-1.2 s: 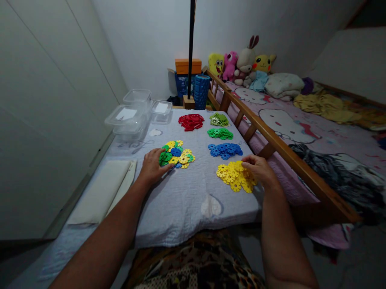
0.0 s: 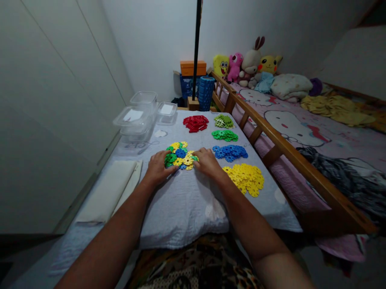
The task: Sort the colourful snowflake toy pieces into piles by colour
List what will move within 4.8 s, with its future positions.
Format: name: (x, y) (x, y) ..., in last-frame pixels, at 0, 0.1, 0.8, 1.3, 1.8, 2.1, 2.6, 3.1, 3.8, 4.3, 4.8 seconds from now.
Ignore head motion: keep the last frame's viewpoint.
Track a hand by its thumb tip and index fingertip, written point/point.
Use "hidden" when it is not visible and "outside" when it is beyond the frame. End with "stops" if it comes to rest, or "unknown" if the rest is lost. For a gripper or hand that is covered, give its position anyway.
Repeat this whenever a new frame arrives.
yellow snowflake piece: (191, 154) (190, 156) (207, 156) (226, 171) hidden hidden hidden hidden hidden hidden hidden
green snowflake piece: (195, 158) (195, 158) (195, 158) (195, 158) (195, 158) (194, 160) (198, 160) (217, 135) (224, 131) hidden hidden
right hand: (195, 162)/(191, 156) (190, 163)/(188, 156) (209, 159)/(206, 154) (229, 176)/(225, 169) (215, 168)/(212, 161) (193, 165)/(192, 157) (195, 164)/(195, 158) (217, 140)/(218, 136) (224, 133)/(224, 131) (214, 132)/(212, 129) (195, 158)/(191, 153)

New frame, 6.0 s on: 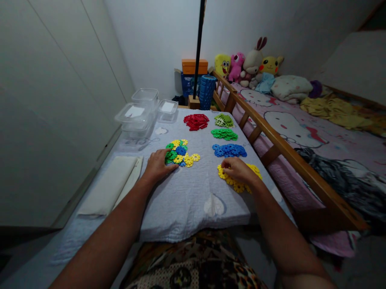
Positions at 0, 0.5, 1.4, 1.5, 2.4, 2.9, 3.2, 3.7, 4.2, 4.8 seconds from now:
yellow snowflake piece: (196, 157) (196, 157) (219, 160) (227, 162) (230, 165) hidden hidden hidden hidden hidden
yellow snowflake piece: (189, 161) (189, 161) (189, 161) (189, 161) (189, 161) (187, 159) (189, 160) (200, 162) (229, 172) (226, 173)
right hand: (226, 170)/(222, 171) (205, 160)/(201, 159) (221, 159)/(220, 159) (229, 160)/(228, 160) (230, 163)/(227, 162) (189, 163)/(187, 156) (190, 163)/(189, 158) (204, 162)/(202, 162) (232, 170)/(231, 171) (230, 173)/(226, 173)

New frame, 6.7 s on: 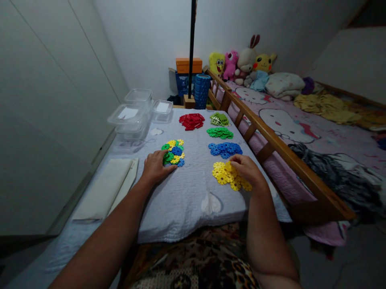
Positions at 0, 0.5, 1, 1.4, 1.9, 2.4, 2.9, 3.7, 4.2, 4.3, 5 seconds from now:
yellow snowflake piece: (176, 160) (176, 160) (176, 160) (175, 160) (178, 160) (180, 160) (196, 156) (218, 167) hidden hidden hidden
blue snowflake piece: (180, 163) (180, 163) (180, 163) (180, 163) (180, 163) (180, 163) (180, 163) (180, 163) (180, 163) (183, 161) (194, 154)
right hand: (232, 164)/(230, 165) (234, 165)/(230, 167) (196, 158)/(193, 158) (175, 165)/(175, 157) (180, 164)/(177, 161) (182, 163)/(178, 161) (198, 156)/(196, 153) (222, 166)/(218, 166) (195, 161)/(194, 158) (186, 164)/(186, 159) (200, 155)/(197, 157)

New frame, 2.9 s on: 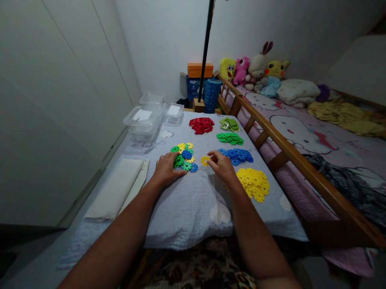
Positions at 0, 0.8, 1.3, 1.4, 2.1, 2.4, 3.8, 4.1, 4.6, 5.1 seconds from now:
yellow snowflake piece: (206, 161) (227, 173) hidden hidden hidden hidden hidden hidden hidden hidden
blue snowflake piece: (194, 168) (194, 168) (194, 168) (195, 166) (206, 160) (226, 150) hidden hidden hidden hidden
blue snowflake piece: hidden hidden hidden hidden hidden hidden (190, 157) (194, 158) (225, 148) (228, 153)
right hand: (208, 162)/(206, 158) (232, 173)/(228, 173) (205, 166)/(203, 163) (196, 169)/(195, 164) (209, 160)/(207, 162) (226, 152)/(223, 149) (192, 159)/(187, 157) (194, 161)/(192, 155) (225, 149)/(223, 147) (231, 151)/(229, 149)

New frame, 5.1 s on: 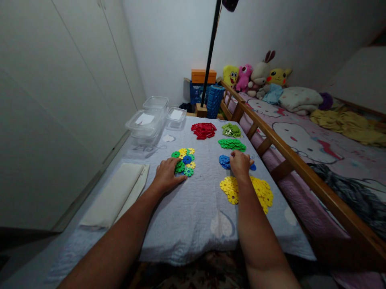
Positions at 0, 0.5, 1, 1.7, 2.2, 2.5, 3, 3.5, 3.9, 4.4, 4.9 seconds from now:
blue snowflake piece: (187, 160) (187, 160) (187, 160) (197, 165) (223, 158) (230, 160) hidden hidden hidden hidden hidden
yellow snowflake piece: (191, 165) (191, 165) (191, 165) (191, 165) (191, 165) (191, 165) (191, 165) (194, 165) (197, 168) (231, 171) (255, 184)
right hand: (233, 158)/(231, 156) (223, 161)/(218, 161) (190, 166)/(185, 160) (196, 169)/(194, 163) (222, 160)/(220, 156) (230, 162)/(228, 158) (203, 164)/(198, 159) (194, 168)/(190, 166) (198, 170)/(196, 168) (231, 167)/(227, 169) (255, 181)/(254, 182)

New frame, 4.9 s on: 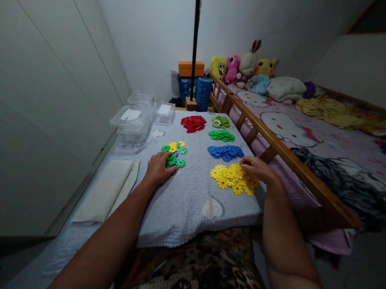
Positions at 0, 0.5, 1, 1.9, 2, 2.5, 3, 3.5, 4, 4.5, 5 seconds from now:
green snowflake piece: (181, 163) (181, 163) (180, 162) (221, 131) (224, 131) (227, 133) hidden hidden hidden hidden hidden
yellow snowflake piece: (182, 144) (182, 144) (182, 144) (182, 144) (182, 144) (182, 144) (182, 144) (182, 144) (202, 138) (222, 166) (218, 169)
right hand: (243, 167)/(241, 168) (238, 161)/(235, 162) (181, 165)/(181, 159) (222, 133)/(221, 132) (225, 131)/(224, 130) (228, 131)/(228, 132) (205, 131)/(203, 132) (183, 144)/(181, 142) (204, 138)/(203, 137) (224, 166)/(223, 164) (222, 169)/(219, 168)

